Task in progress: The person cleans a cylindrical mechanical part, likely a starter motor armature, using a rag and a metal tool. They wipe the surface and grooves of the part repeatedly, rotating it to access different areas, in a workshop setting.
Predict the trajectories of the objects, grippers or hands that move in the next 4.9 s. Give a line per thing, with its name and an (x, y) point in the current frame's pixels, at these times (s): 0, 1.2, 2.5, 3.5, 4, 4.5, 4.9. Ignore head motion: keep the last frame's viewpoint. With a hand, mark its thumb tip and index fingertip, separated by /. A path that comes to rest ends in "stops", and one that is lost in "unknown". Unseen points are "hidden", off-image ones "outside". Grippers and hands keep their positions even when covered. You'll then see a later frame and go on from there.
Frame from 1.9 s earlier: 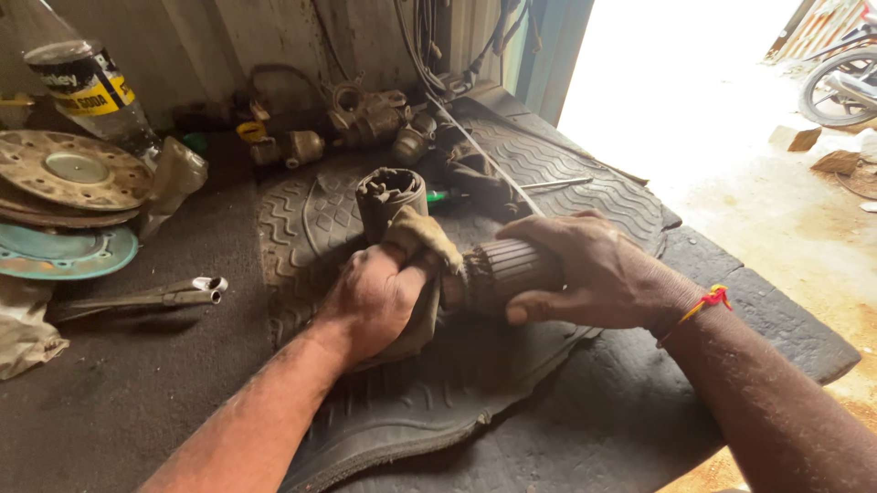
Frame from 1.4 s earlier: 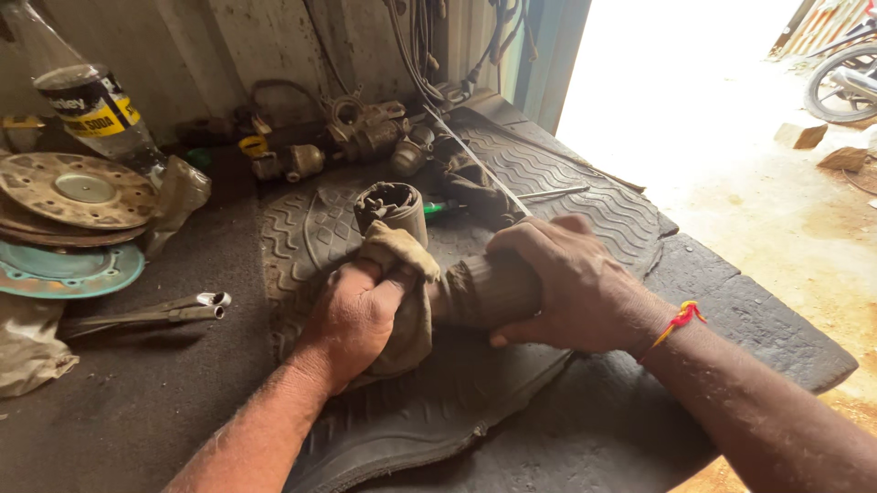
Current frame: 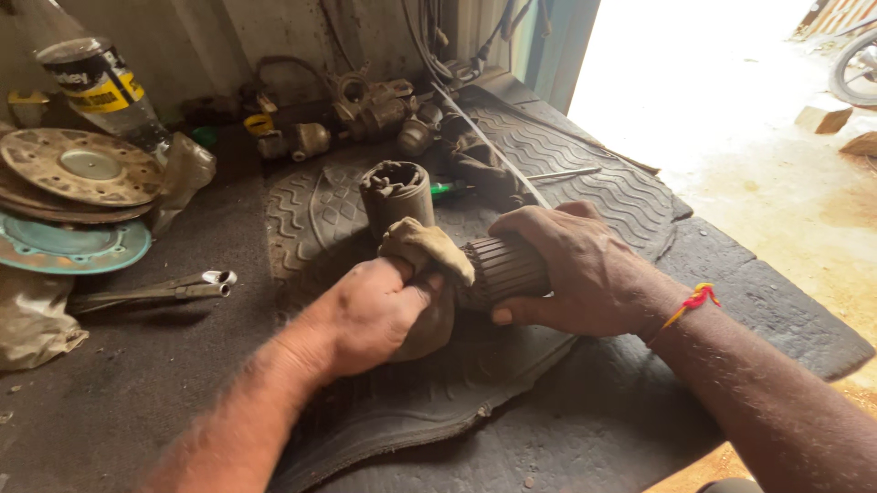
dirty beige rag: (429, 281) (419, 289) (375, 300) (418, 328) (405, 311) (421, 329) (405, 305)
left hand: (425, 283)/(428, 296) (418, 267)/(426, 264) (382, 256)/(403, 278) (423, 256)/(414, 278) (386, 236)/(385, 256) (437, 260)/(430, 273) (390, 235)/(396, 252)

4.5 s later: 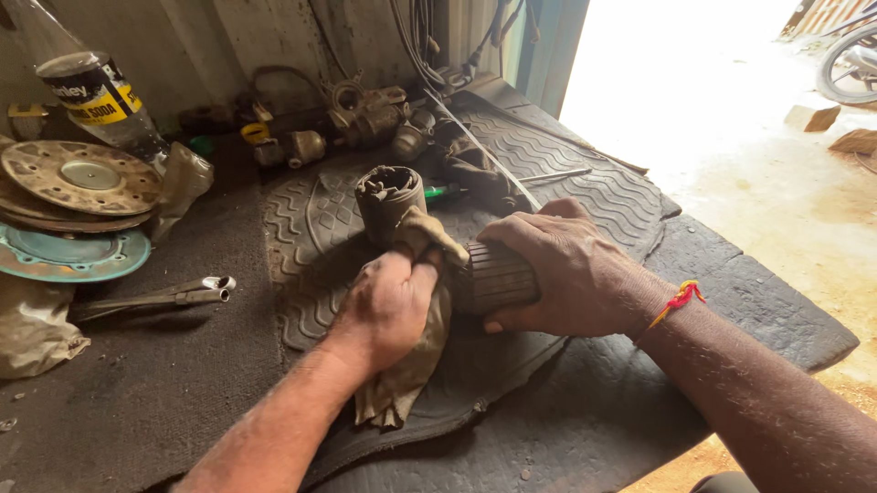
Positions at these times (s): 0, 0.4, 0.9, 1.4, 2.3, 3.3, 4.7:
cylindrical motor armature: (496, 277) (486, 279) (491, 281) (507, 237) (534, 246) (547, 220) (573, 208)
dirty beige rag: (418, 329) (402, 306) (422, 318) (439, 276) (532, 191) (520, 218) (523, 242)
left hand: (432, 261)/(425, 274) (386, 238)/(393, 254) (418, 260)/(420, 276) (383, 207)/(414, 208) (527, 183)/(533, 167) (544, 151)/(548, 133) (522, 111)/(491, 134)
right hand: (494, 330)/(483, 239) (498, 333)/(482, 239) (499, 335)/(481, 241) (496, 299)/(501, 198) (504, 282)/(507, 197) (509, 262)/(514, 197) (527, 252)/(514, 184)

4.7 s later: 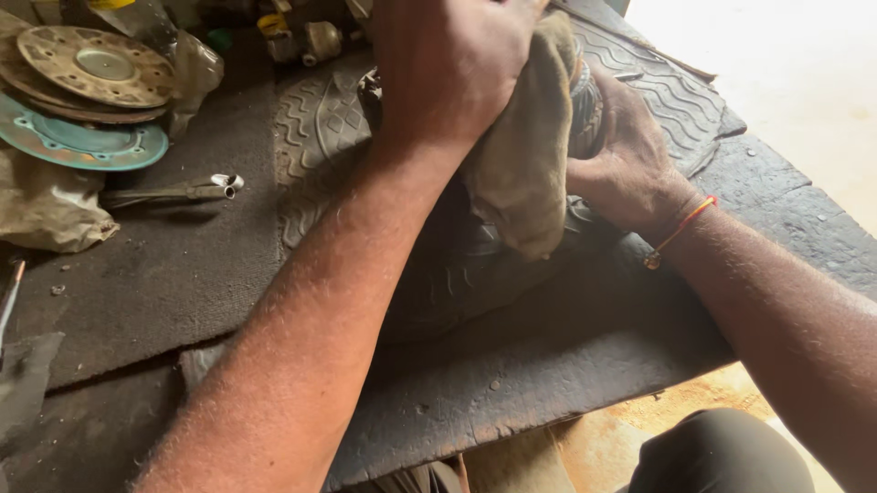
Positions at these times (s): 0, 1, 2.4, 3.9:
dirty beige rag: (526, 151) (572, 152) (571, 155) (602, 149)
left hand: outside/(499, 15) outside/(562, 18) outside/(544, 41) (590, 10)/outside
right hand: (526, 162)/(523, 82) (537, 145)/(544, 83) (552, 152)/(556, 108) (567, 106)/(542, 98)

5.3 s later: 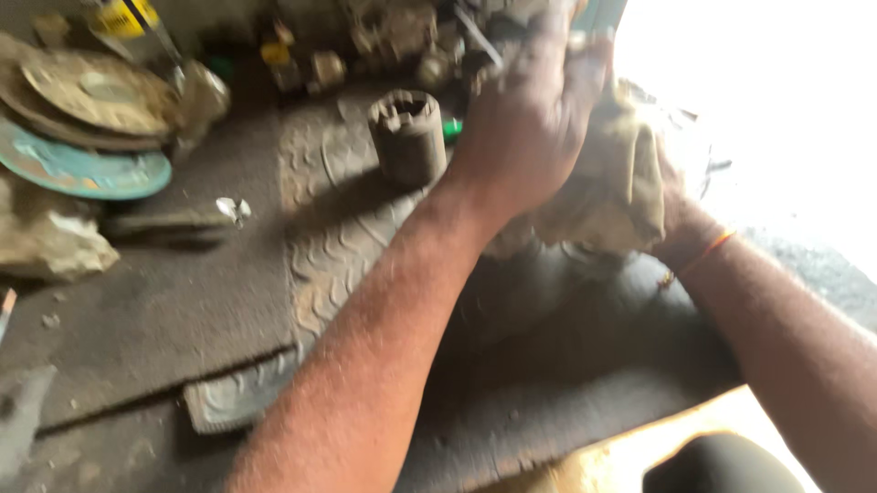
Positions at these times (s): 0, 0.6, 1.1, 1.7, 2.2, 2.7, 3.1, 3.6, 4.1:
cylindrical motor armature: hidden (588, 121) (568, 126) (545, 136) (565, 147) (565, 139) (559, 139) (568, 133) (572, 134)
dirty beige rag: (611, 185) (511, 110) (465, 167) (478, 159) (487, 185) (498, 180) (497, 181) (499, 188) (506, 185)
left hand: (595, 54)/(577, 9) outside outside (494, 48)/(533, 59) (566, 85)/(583, 64) (562, 69)/(563, 54) (556, 69)/(563, 62) (551, 69)/(559, 69) (554, 71)/(556, 69)
right hand: (545, 203)/(541, 147) (548, 177)/(563, 93) (541, 181)/(555, 96) (535, 189)/(538, 81) (554, 197)/(547, 101) (542, 193)/(543, 96) (529, 208)/(548, 93) (538, 197)/(542, 80) (523, 194)/(536, 92)

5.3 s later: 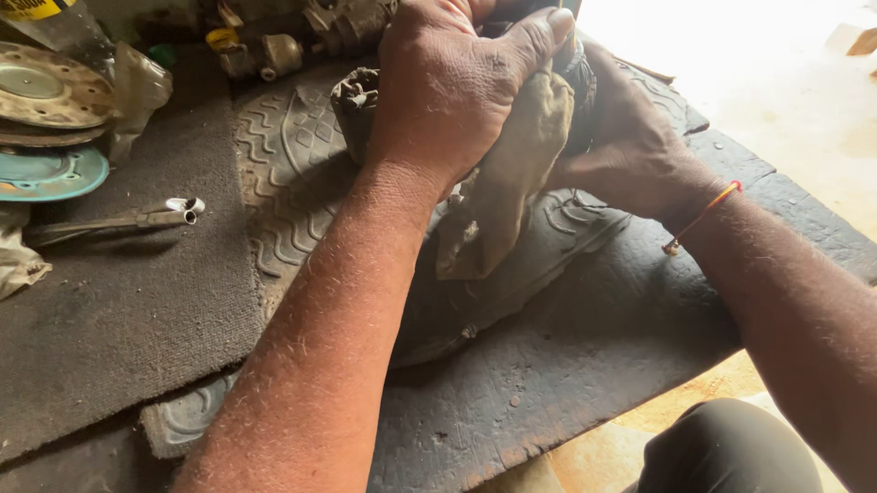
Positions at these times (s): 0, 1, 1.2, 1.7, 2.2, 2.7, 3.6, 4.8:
cylindrical motor armature: (581, 93) (588, 78) (589, 80) (569, 72) (585, 80) (566, 72) (558, 94) (546, 119)
dirty beige rag: (510, 171) (516, 177) (519, 181) (506, 181) (514, 206) (497, 215) (472, 201) (462, 183)
left hand: (563, 15)/(551, 11) (565, 21)/(548, 37) (572, 10)/(565, 5) (547, 5)/outside (577, 26)/outside (600, 54)/outside outside/(542, 9) (529, 9)/(527, 27)
right hand: (528, 175)/(528, 30) (551, 142)/(541, 65) (536, 153)/(553, 47) (542, 144)/(540, 41) (558, 136)/(545, 53) (547, 138)/(540, 32) (524, 167)/(540, 40) (527, 187)/(534, 94)

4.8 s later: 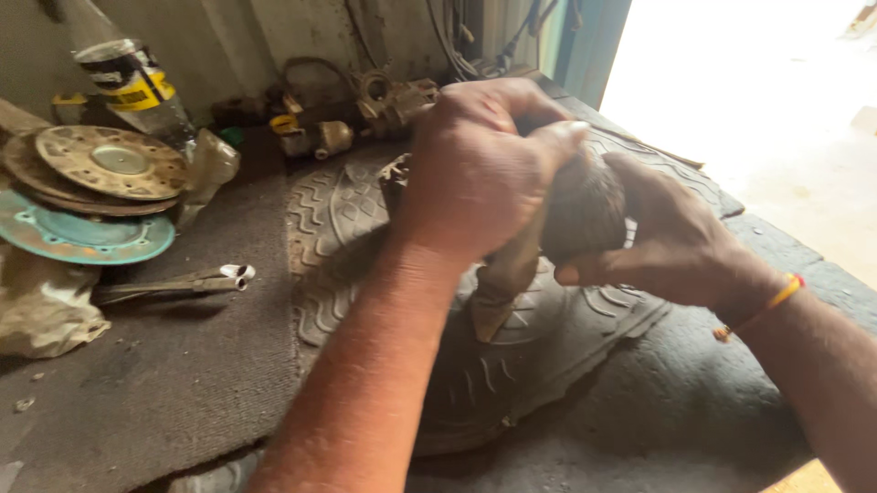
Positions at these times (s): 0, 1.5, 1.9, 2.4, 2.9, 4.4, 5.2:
cylindrical motor armature: (585, 208) (606, 204) (625, 220) (577, 199) (538, 247) (550, 225) (541, 236)
dirty beige rag: (507, 271) (522, 288) (550, 278) (537, 218) (443, 250) (356, 322) (388, 272)
left hand: (575, 121)/(572, 135) (610, 113)/(598, 126) (648, 132)/(629, 148) (539, 26)/(515, 60) (424, 122)/(430, 145) (351, 218)/(338, 249) (387, 148)/(393, 176)
right hand: (567, 272)/(572, 184) (561, 280)/(586, 135) (604, 295)/(567, 176) (563, 270)/(557, 165) (547, 310)/(521, 209) (544, 290)/(536, 187) (539, 298)/(527, 194)

